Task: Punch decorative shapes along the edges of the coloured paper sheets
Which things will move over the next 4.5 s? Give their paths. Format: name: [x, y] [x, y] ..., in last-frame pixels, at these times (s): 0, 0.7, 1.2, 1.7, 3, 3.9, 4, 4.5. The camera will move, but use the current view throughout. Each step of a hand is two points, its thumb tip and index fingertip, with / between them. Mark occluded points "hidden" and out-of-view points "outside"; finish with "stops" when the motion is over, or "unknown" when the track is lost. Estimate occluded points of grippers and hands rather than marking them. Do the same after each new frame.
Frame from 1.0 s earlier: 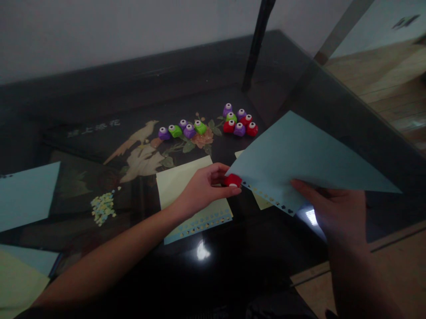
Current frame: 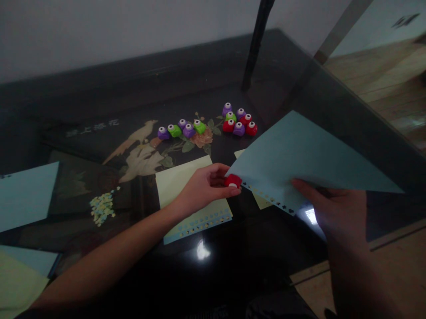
light blue paper sheet with punched edge: [300, 161] [300, 163] [299, 163] [304, 159] [312, 157] [291, 151] [293, 148] [283, 153]
red craft punch: [233, 183] [233, 186] [234, 189] [233, 185] [232, 133] stops
left hand: [242, 193]/[236, 178] [241, 199]/[234, 183] [241, 203]/[235, 184] [241, 196]/[235, 180] [236, 135]/[236, 134] [232, 175]/[235, 173] [231, 176]/[234, 178] [230, 175]/[226, 178]
right hand: [292, 183]/[294, 179] [291, 183]/[295, 178] [291, 182]/[294, 178] [294, 181]/[297, 177] [308, 175]/[311, 166] [287, 174]/[287, 167] stops

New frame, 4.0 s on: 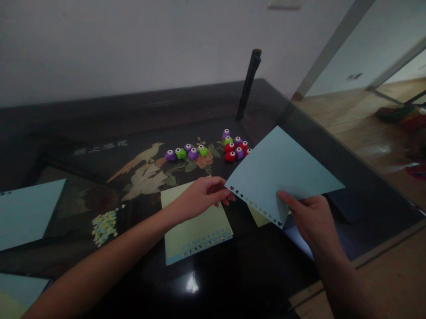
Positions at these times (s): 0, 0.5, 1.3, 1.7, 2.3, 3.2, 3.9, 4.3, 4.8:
light blue paper sheet with punched edge: [281, 172] [273, 176] [253, 158] [242, 160] [234, 167] [231, 167] [239, 168] [240, 164] [236, 168]
left hand: [232, 194]/[234, 197] [231, 193]/[227, 197] [233, 188]/[230, 186] [233, 187]/[231, 188] [232, 187]/[227, 185] [229, 203]/[222, 210] [228, 198]/[221, 200] stops
right hand: [279, 193]/[278, 186] [276, 192]/[276, 186] [260, 168]/[260, 159] [250, 165]/[252, 154] [234, 189]/[236, 192] [235, 188]/[237, 193] [228, 197]/[233, 199] stops

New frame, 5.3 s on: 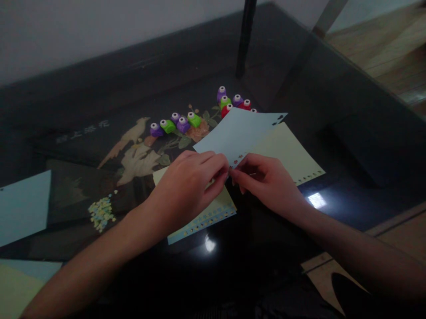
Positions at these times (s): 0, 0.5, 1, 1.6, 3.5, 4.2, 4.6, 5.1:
light blue paper sheet with punched edge: [236, 134] [238, 133] [238, 135] [235, 136] hidden [279, 149] [285, 154] [281, 160]
left hand: [224, 175]/[223, 178] [225, 174]/[224, 179] [224, 173]/[224, 178] [227, 175]/[226, 179] [238, 140]/[243, 156] [235, 137]/[237, 131] [245, 134]/[249, 132] [244, 144]/[247, 140]

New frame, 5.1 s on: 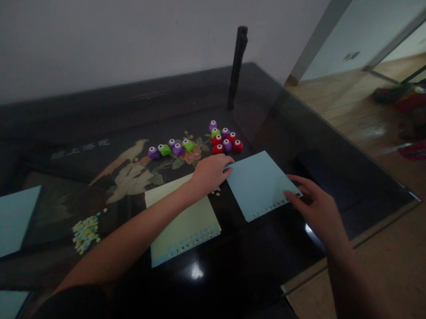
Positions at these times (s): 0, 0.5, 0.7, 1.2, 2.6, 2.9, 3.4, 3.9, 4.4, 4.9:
light blue paper sheet with punched edge: [260, 184] [258, 184] [257, 184] [256, 184] [252, 185] stops
pale yellow paper sheet with punched edge: [182, 218] [182, 218] [182, 218] [182, 218] [182, 218] [179, 212] [179, 214] [173, 208] [157, 193] [158, 192]
left hand: [230, 168]/[233, 165] [230, 168]/[234, 165] [230, 168]/[234, 165] [230, 168]/[234, 164] [167, 209]/[160, 186] [167, 210]/[159, 187] [166, 209]/[157, 178] unknown
right hand: [284, 191]/[286, 178] [283, 192]/[283, 179] [283, 192]/[282, 179] [282, 190]/[283, 178] [194, 188]/[193, 171] [195, 188]/[192, 175] [198, 188]/[194, 179] [196, 180]/[192, 166] [190, 182]/[192, 178] [189, 175]/[190, 173]

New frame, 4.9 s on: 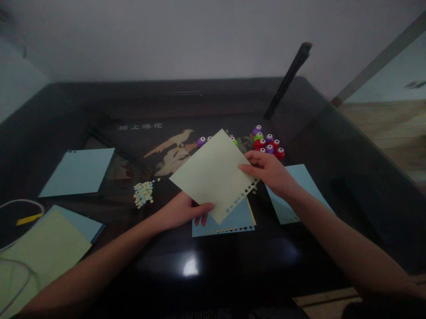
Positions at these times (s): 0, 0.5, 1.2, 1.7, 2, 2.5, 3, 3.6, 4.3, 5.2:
pale yellow paper sheet with punched edge: [217, 175] [191, 157] [175, 153] [176, 152] [201, 158] [243, 151] [242, 152] [247, 154] [251, 154] [251, 156]
purple craft punch: hidden hidden [229, 141] [231, 151] [272, 177] [277, 184] [273, 187] [266, 191] stops
left hand: [216, 206]/[208, 217] [203, 185]/[197, 201] [195, 176]/[195, 191] [196, 176]/[196, 191] [216, 184]/[215, 199] [254, 179]/[251, 196] [251, 183]/[248, 197] [251, 188]/[247, 202] stops
right hand: [239, 168]/[238, 166] [245, 150]/[242, 152] [216, 145]/[224, 140] [227, 158]/[229, 149] [265, 185]/[266, 171] [277, 186]/[271, 174] [272, 191]/[267, 179] [264, 197]/[263, 187] [262, 198]/[260, 189] [261, 196]/[261, 193]

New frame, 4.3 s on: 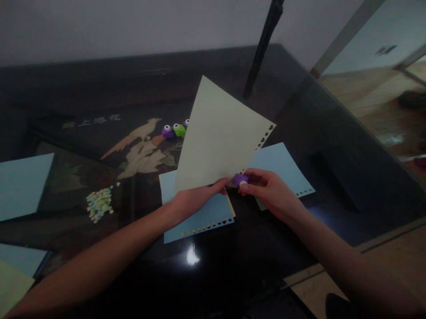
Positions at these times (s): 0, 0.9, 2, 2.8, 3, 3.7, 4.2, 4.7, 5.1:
pale yellow paper sheet with punched edge: [220, 139] [221, 141] [220, 141] [216, 134] [217, 133] [210, 127] [205, 124] [207, 125] [204, 133]
purple craft punch: [240, 181] [241, 182] [243, 181] [242, 178] [241, 178] [239, 179] [243, 174] [253, 168] [254, 171]
left hand: [228, 178]/[225, 193] [228, 179]/[223, 196] [227, 179]/[222, 197] [226, 179]/[223, 189] [227, 177]/[226, 184] [223, 172]/[222, 187] [220, 167]/[218, 181] [222, 165]/[224, 173] [219, 162]/[225, 163]
right hand: [237, 188]/[236, 177] [237, 186]/[238, 181] [238, 186]/[238, 183] [237, 183]/[238, 179] [235, 183]/[237, 179] [234, 186]/[234, 174] [244, 171]/[236, 171] [261, 158]/[243, 170] [257, 160]/[248, 175]

